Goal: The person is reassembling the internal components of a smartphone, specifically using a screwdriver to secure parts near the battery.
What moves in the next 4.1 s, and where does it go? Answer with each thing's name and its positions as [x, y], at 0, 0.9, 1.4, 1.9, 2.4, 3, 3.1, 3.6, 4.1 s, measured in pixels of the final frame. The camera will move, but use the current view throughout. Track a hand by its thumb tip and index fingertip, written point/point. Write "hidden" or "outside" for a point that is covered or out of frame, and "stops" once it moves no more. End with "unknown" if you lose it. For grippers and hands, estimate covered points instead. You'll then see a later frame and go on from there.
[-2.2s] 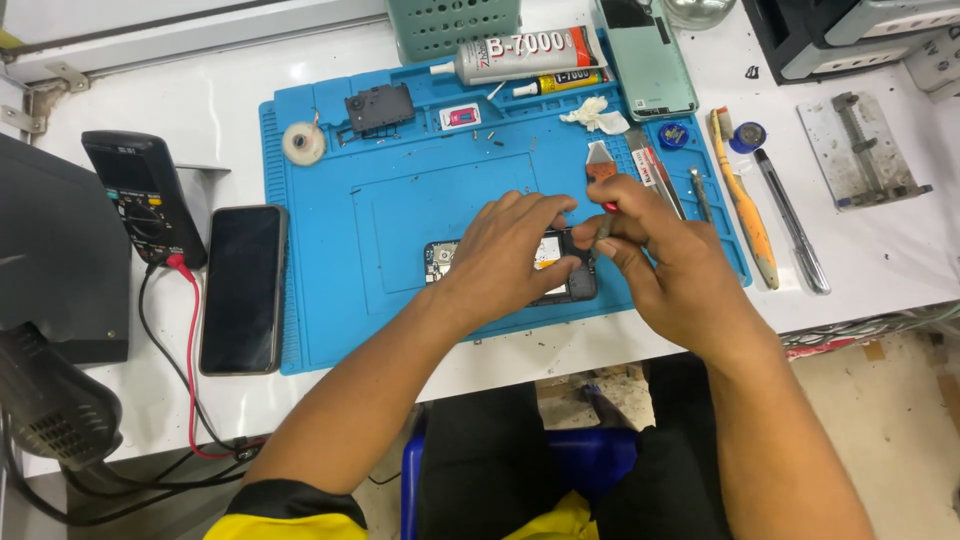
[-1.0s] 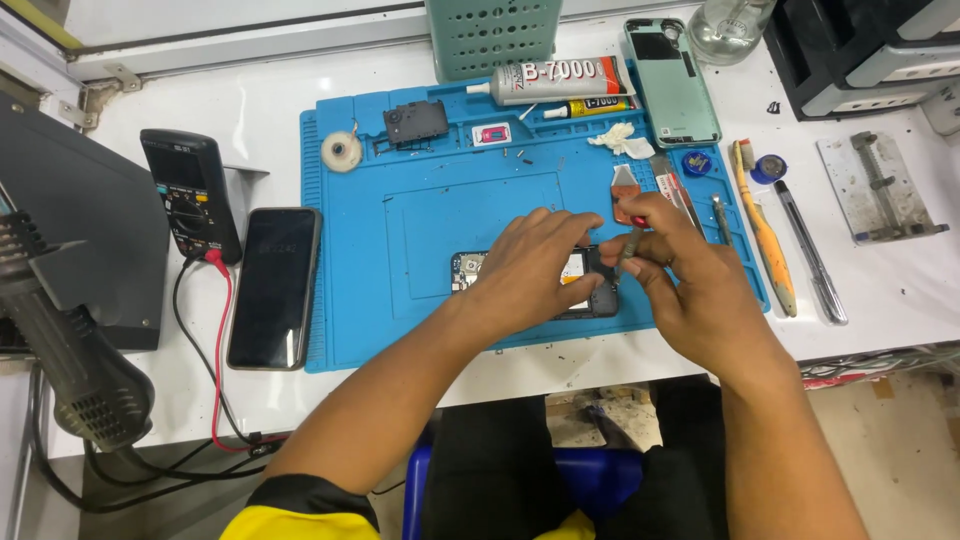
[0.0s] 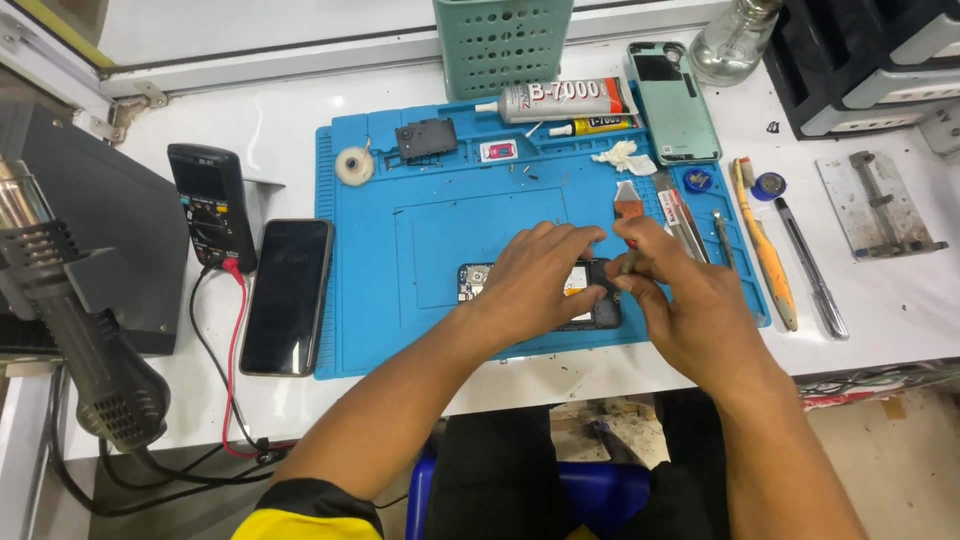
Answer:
silver precision screwdriver with red cap: [626, 262] [643, 255] [643, 258] [678, 238] [680, 234] [683, 235] [684, 233] [688, 232] [712, 230]
left hand: [600, 296]/[603, 235] [605, 286]/[612, 254] [600, 282]/[603, 288] [614, 279]/[620, 269] [613, 275]/[611, 275] [608, 269]/[612, 274] [608, 268]/[612, 273] [599, 251]/[591, 275] [604, 254]/[612, 250]
right hand: [627, 281]/[620, 229] [632, 285]/[640, 218] [635, 277]/[645, 216] [655, 252]/[712, 190] [658, 242]/[723, 184] [659, 242]/[726, 183] [659, 243]/[729, 181] [664, 236]/[740, 181] [689, 232]/[777, 189]

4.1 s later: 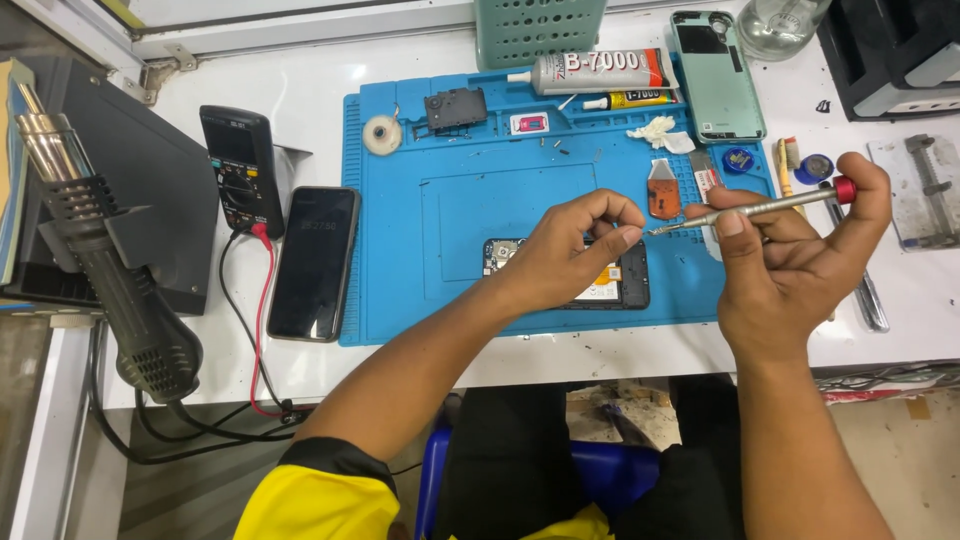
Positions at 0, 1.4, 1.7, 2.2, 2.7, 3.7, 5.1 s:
silver precision screwdriver with red cap: [754, 208] [752, 211] [746, 212] [748, 211] [749, 216] [668, 264] [657, 268]
left hand: [636, 232]/[644, 228] [640, 237]/[644, 234] [641, 240]/[643, 237] [641, 252]/[644, 236] [636, 248]/[641, 231] [636, 283]/[629, 245] [621, 282]/[626, 244]
right hand: [730, 210]/[831, 165] [726, 211]/[837, 168] [720, 214]/[827, 167] [724, 214]/[825, 165] [722, 217]/[825, 167] [655, 276]/[676, 217] [651, 277]/[645, 227]

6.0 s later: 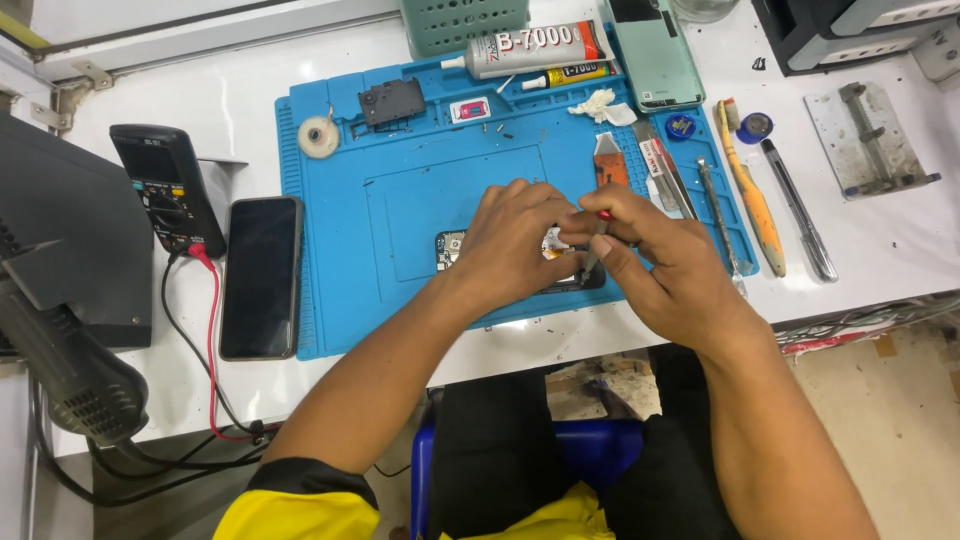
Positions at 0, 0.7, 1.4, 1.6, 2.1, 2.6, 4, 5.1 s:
right hand: [594, 240]/[570, 204] [586, 252]/[562, 208] [582, 261]/[561, 209] [580, 261]/[558, 209] [598, 256]/[585, 202] [582, 260]/[568, 212] [585, 254]/[586, 201] [577, 260]/[571, 221]

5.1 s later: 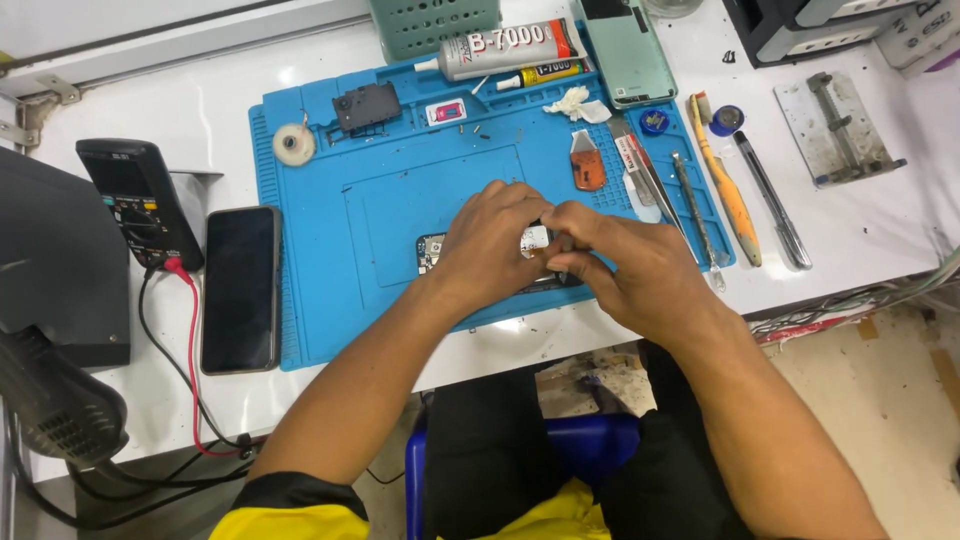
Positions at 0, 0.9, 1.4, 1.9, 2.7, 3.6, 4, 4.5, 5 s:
silver precision screwdriver with red cap: [566, 245] [577, 240] [576, 241] [572, 243] [568, 256] [585, 239] [582, 245] [630, 209] [643, 192]
left hand: [552, 259]/[554, 226] [560, 260]/[555, 230] [557, 261]/[555, 224] [557, 259]/[558, 224] [553, 261]/[554, 223] [556, 257]/[555, 223] [552, 256]/[558, 223] [566, 261]/[574, 253] [569, 235]/[580, 243]
right hand: [557, 257]/[548, 218] [565, 256]/[561, 203] [563, 258]/[558, 209] [564, 260]/[558, 211] [562, 266]/[548, 226] [577, 255]/[575, 199] [573, 261]/[566, 206] [622, 222]/[660, 148] [633, 201]/[697, 125]

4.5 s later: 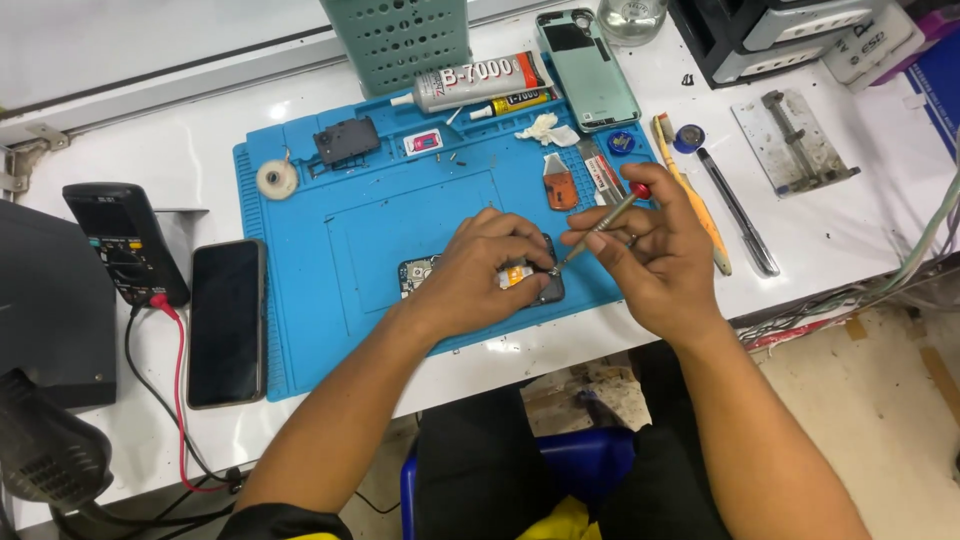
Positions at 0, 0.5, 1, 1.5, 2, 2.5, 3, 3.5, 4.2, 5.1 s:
silver precision screwdriver with red cap: [598, 229] [610, 213] [624, 199] [614, 212] [620, 213] [620, 204] [612, 214] [588, 244] [582, 247] [599, 219]
left hand: [543, 282]/[550, 273] [543, 256]/[554, 263] [539, 244]/[554, 254] [534, 244]/[546, 251] [532, 243]/[541, 235] [538, 244]/[548, 247] [528, 246]/[545, 242] [550, 290]/[551, 246] [551, 290]/[552, 247] [519, 253]/[533, 210]
right hand: [592, 242]/[621, 171] [601, 221]/[654, 149] [617, 209]/[685, 140] [600, 227]/[662, 171] [604, 217]/[673, 174] [598, 214]/[683, 139] [593, 226]/[664, 143] [574, 257]/[596, 181] [569, 261]/[582, 192] [586, 227]/[625, 164]

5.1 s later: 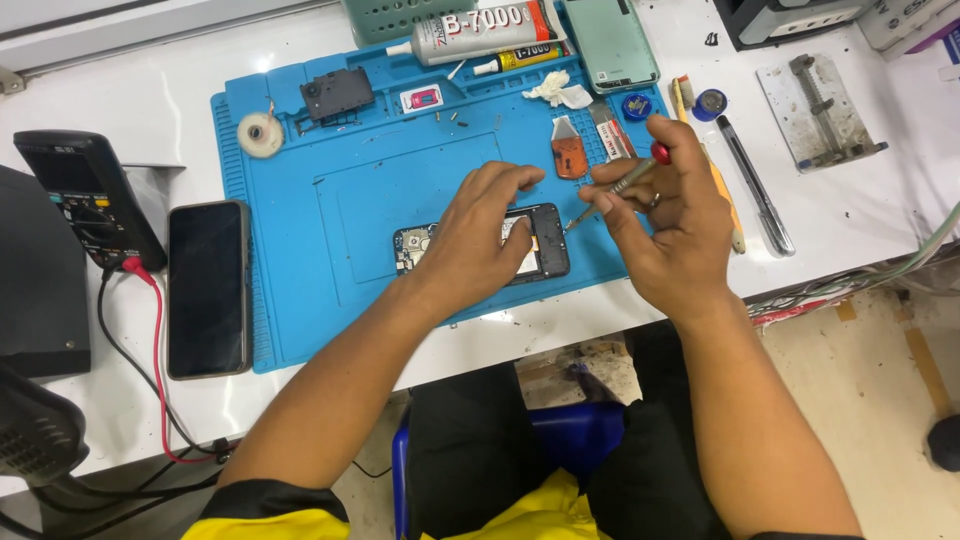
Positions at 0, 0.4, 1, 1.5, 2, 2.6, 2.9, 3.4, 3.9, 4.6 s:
silver precision screwdriver with red cap: [617, 187] [605, 184] [595, 189] [578, 199] [567, 201] [561, 201] [564, 199] [568, 205] [564, 205] [560, 202]
left hand: [525, 224]/[543, 176] [541, 239]/[546, 178] [525, 231]/[545, 179] [533, 239]/[546, 180] [534, 238]/[547, 179] [535, 241]/[546, 182] [535, 239]/[546, 179] [533, 240]/[547, 183] stops
right hand: [601, 197]/[650, 126] [591, 190]/[633, 121] [574, 202]/[614, 129] [572, 218]/[582, 149] [561, 215]/[564, 158] [559, 214]/[553, 165] [562, 212]/[558, 165] [570, 210]/[560, 172] [565, 205]/[554, 151] [560, 212]/[550, 160]

